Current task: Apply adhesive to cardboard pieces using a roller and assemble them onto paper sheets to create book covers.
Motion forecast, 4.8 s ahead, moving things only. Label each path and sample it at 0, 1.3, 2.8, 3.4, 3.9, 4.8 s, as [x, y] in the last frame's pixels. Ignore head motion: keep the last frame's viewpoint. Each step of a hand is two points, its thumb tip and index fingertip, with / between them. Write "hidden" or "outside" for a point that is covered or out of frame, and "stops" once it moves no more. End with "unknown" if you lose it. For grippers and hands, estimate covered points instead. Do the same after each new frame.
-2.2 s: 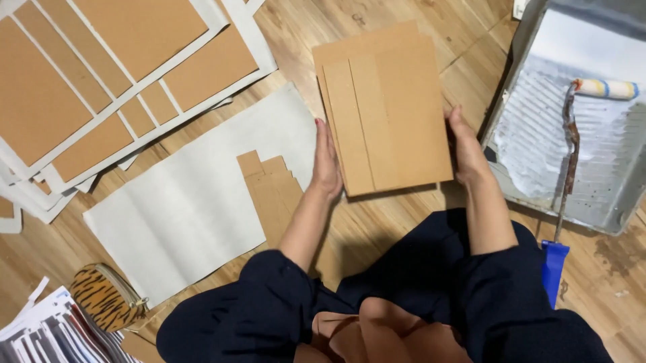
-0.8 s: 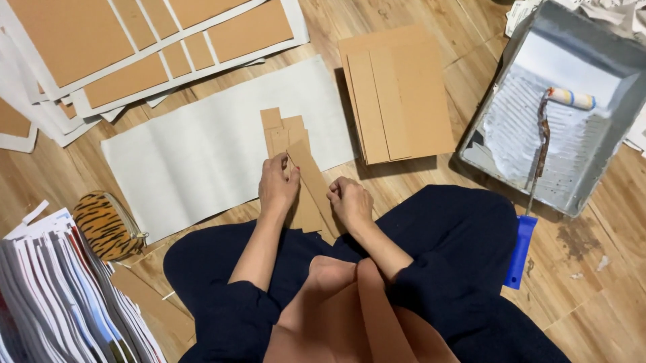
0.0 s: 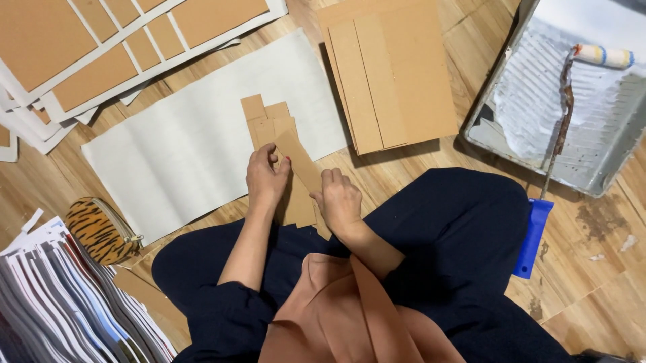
narrow cardboard strip: [306, 173] [403, 69] [406, 73] stops
narrow cardboard strip: hidden [317, 182] [421, 60] [432, 69] [438, 70] [438, 70]
left hand: [285, 159]/[272, 147] [368, 153]/[347, 69] [281, 169]/[244, 124] [289, 162]/[254, 118] [314, 159]/[284, 110] [357, 147]/[347, 123]
right hand: [312, 200]/[325, 182] [415, 82]/[424, 76] [438, 84]/[449, 74] [445, 82]/[450, 76] [454, 83]/[463, 80] [455, 117]/[460, 112]

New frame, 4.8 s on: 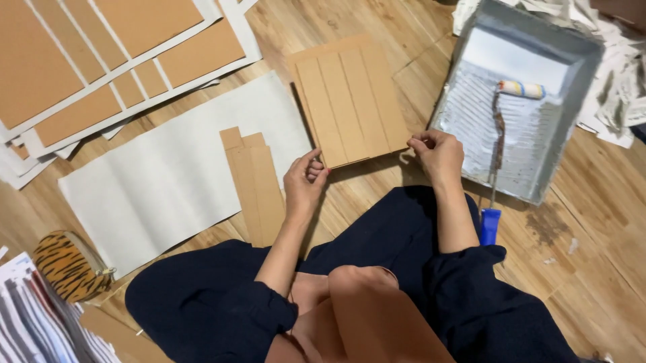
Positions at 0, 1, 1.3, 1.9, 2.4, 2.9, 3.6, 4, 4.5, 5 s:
paint roller with blue handle: [497, 163] [532, 209] [423, 223] [390, 182] [388, 148] [406, 183] [425, 258] [425, 244] [421, 229] [425, 202]
left hand: [328, 171]/[318, 150] [333, 186]/[315, 159] [331, 162]/[315, 151] [331, 168]/[316, 158] [333, 167]/[315, 154] [334, 169]/[316, 157] [336, 170]/[317, 157] [336, 170]/[317, 155] [334, 164]/[310, 139] [335, 170]/[309, 117]
right hand: [412, 142]/[415, 138] [555, 333]/[584, 283] [472, 350]/[476, 296] [423, 284]/[423, 242] [413, 240]/[417, 204] [439, 297]/[443, 255] outside/[469, 329] outside/[464, 315] [458, 345]/[459, 292] [470, 324]/[486, 269]

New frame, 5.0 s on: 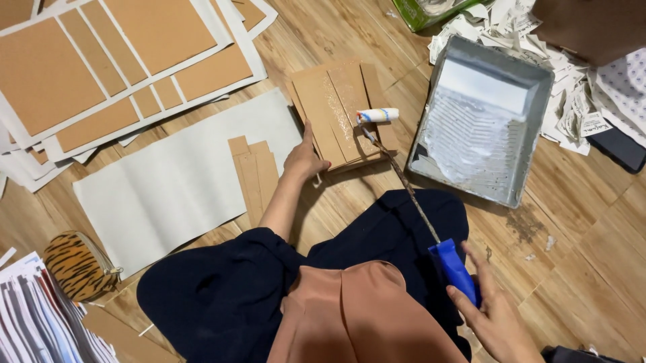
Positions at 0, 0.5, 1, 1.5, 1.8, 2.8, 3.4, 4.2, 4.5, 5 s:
paint roller with blue handle: [409, 189] [430, 170] [452, 139] [441, 143] [451, 137] [447, 138] [396, 153] [355, 162] [363, 186] [340, 160]
narrow cardboard strip: [352, 109] [352, 109] [351, 96] [347, 87] [355, 114] stops
narrow cardboard strip: [378, 101] [378, 101] [378, 101] [379, 79] [382, 120] [382, 123] [372, 106] stops
left hand: [330, 167]/[307, 120] [335, 156]/[305, 105] [380, 152]/[361, 127] [394, 154]/[401, 107] [375, 88]/[396, 80] [369, 113]/[371, 96] [326, 148]/[301, 122] [331, 168]/[318, 160] stops
right hand: [452, 289]/[463, 242] [467, 284]/[474, 247] [456, 229]/[465, 200] [446, 222]/[453, 197] [450, 218]/[460, 195] [445, 212]/[454, 193] [435, 250]/[441, 211] [401, 248]/[392, 204] [416, 278]/[406, 234] [387, 238]/[376, 198]

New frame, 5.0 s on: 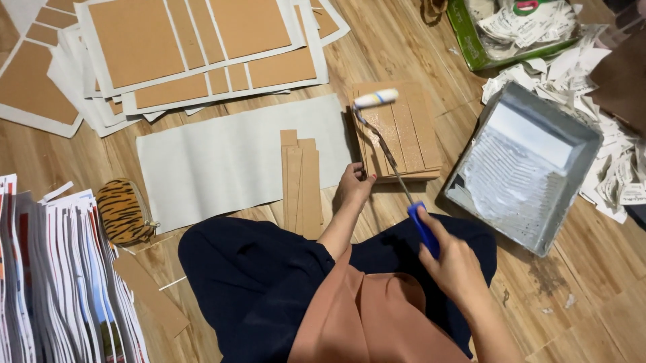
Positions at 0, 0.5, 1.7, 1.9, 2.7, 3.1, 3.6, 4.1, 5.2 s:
paint roller with blue handle: [394, 166] [417, 234] [415, 249] [414, 251] [412, 227] [399, 195] [392, 166] [433, 175] [428, 211]
left hand: [374, 175]/[362, 166] [375, 182]/[366, 164] [360, 184]/[364, 165] [362, 184]/[362, 164] [368, 177]/[364, 167] stops
right hand: [424, 249]/[420, 209] [451, 339]/[456, 294] [456, 357]/[453, 309] outside/[454, 318] [448, 333]/[448, 282] [432, 292]/[428, 247] [423, 249]/[420, 211] [476, 281]/[483, 231] [472, 311]/[474, 261]

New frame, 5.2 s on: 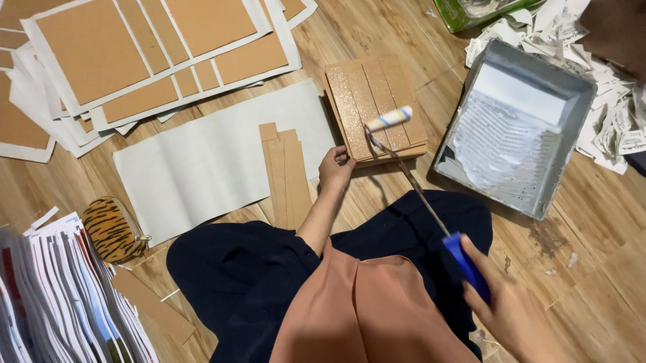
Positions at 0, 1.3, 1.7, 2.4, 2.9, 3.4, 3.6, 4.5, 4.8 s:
paint roller with blue handle: [417, 189] [439, 220] [460, 207] [409, 120] [514, 181] [507, 173] stops
cardboard sheet with strips on top: [374, 108] [374, 108] [374, 108] [374, 108] [374, 108] [374, 108] [373, 98] [370, 104] [369, 96]
left hand: [354, 160]/[346, 148] [353, 160]/[345, 150] [354, 159]/[345, 149] [350, 161]/[342, 147] [351, 160]/[344, 149] [348, 156]/[343, 154] [350, 156]/[345, 154] [336, 164]/[333, 158] [328, 151]/[325, 145]
right hand: [466, 287]/[465, 236] [481, 323]/[484, 274] [505, 331]/[512, 275] [434, 197]/[444, 153] [511, 255]/[532, 237] [446, 147]/[441, 137] [436, 142]/[429, 135] [429, 157]/[420, 154] [441, 158]/[432, 151]

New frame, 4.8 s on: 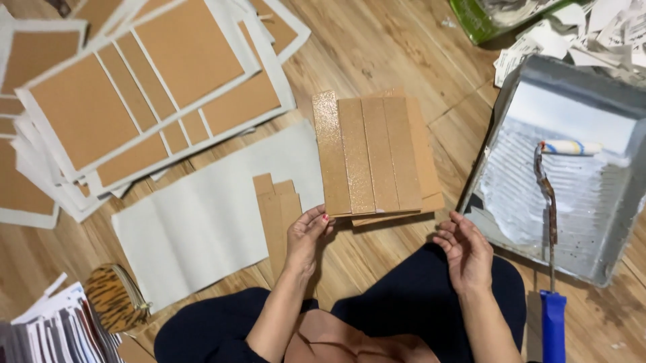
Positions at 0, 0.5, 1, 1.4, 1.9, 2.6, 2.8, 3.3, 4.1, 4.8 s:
paint roller with blue handle: [553, 234] [553, 234] [553, 234] [553, 234] [561, 202] [575, 297] [585, 287] [549, 261] [421, 213] [440, 255]
cardboard sheet with strips on top: [370, 154] [360, 51] [368, 27] [367, 35] stops
narrow cardboard strip: [380, 154] [368, 49] [376, 23] [377, 35] stops
narrow cardboard strip: [403, 153] [390, 48] [396, 21] [398, 31] stops
left hand: [326, 219]/[324, 208] [326, 92]/[326, 88] [332, 83]/[334, 73] [307, 126]/[303, 113] [316, 255]/[311, 236] [320, 257]/[325, 240] [325, 256]/[329, 239] [342, 240]/[337, 237] [351, 222]/[344, 200] [353, 220]/[346, 198]
right hand: [463, 224]/[452, 213] [467, 218]/[457, 209] [468, 211]/[454, 205] [553, 313]/[610, 302] [552, 318]/[576, 287] outside outside outside outside/[469, 318] outside

